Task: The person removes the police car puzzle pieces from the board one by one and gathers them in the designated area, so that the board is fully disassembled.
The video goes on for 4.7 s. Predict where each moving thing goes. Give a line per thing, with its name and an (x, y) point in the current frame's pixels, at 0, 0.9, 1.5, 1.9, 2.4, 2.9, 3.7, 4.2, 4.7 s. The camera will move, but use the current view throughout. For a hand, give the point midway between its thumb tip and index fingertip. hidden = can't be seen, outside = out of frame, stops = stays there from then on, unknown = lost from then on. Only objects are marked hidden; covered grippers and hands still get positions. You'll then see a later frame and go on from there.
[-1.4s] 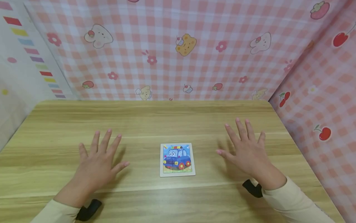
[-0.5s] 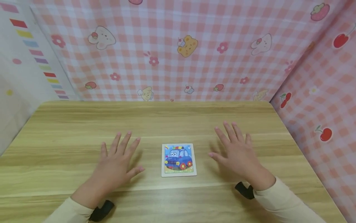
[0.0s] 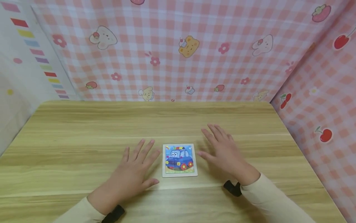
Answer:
light blue corner puzzle piece with rainbow: (169, 150) (169, 150) (169, 150) (169, 150) (169, 150) (169, 150) (170, 149) (171, 146) (180, 140)
left hand: (160, 163) (181, 186) (182, 194) stops
right hand: (198, 139) (182, 136) (175, 140) (170, 145) (168, 147) (169, 148) (168, 148) (170, 142) (179, 136)

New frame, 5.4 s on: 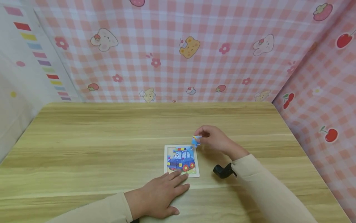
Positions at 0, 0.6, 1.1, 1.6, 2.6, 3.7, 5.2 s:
light blue corner puzzle piece with rainbow: (196, 141) (201, 147) (205, 147) (209, 148) stops
right hand: (194, 137) (199, 142) (203, 142) (205, 143) (205, 145) (195, 140) (177, 149)

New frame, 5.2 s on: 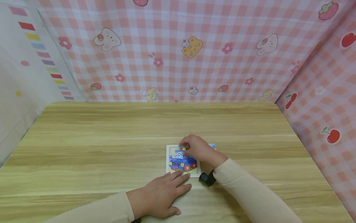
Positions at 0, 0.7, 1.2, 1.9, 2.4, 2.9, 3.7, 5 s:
puzzle piece with red and yellow siren lights: (182, 150) (182, 150) (182, 149) (182, 149) (182, 149) (185, 144) (204, 138) (223, 142)
right hand: (180, 148) (180, 149) (180, 147) (181, 147) (181, 146) (184, 140) (201, 135) (219, 139)

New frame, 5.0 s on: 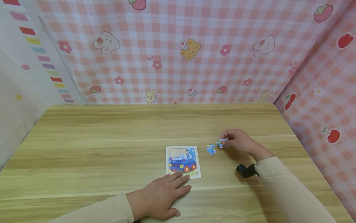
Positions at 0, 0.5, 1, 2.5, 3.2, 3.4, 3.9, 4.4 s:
right hand: (218, 140) (220, 144) (221, 145) (220, 144) (208, 137) (202, 139) (192, 146) (188, 149)

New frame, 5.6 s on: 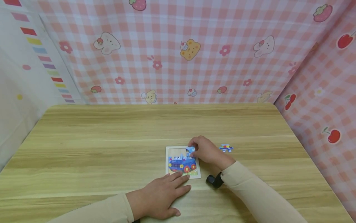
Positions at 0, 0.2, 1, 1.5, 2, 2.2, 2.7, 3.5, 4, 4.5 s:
light blue corner puzzle piece with car window: (191, 151) (190, 151) (194, 147) (205, 141) (218, 137) (224, 137) (232, 141) (240, 145) stops
right hand: (188, 149) (189, 149) (193, 143) (203, 138) (216, 134) (221, 134) (229, 138) (236, 142) stops

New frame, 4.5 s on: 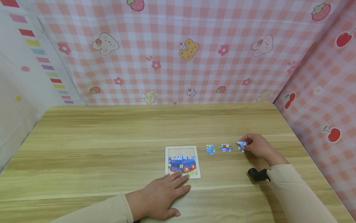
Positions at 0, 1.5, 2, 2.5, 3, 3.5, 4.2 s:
right hand: (237, 144) (225, 137) (211, 137) (197, 142) (186, 147) (178, 155) (173, 159)

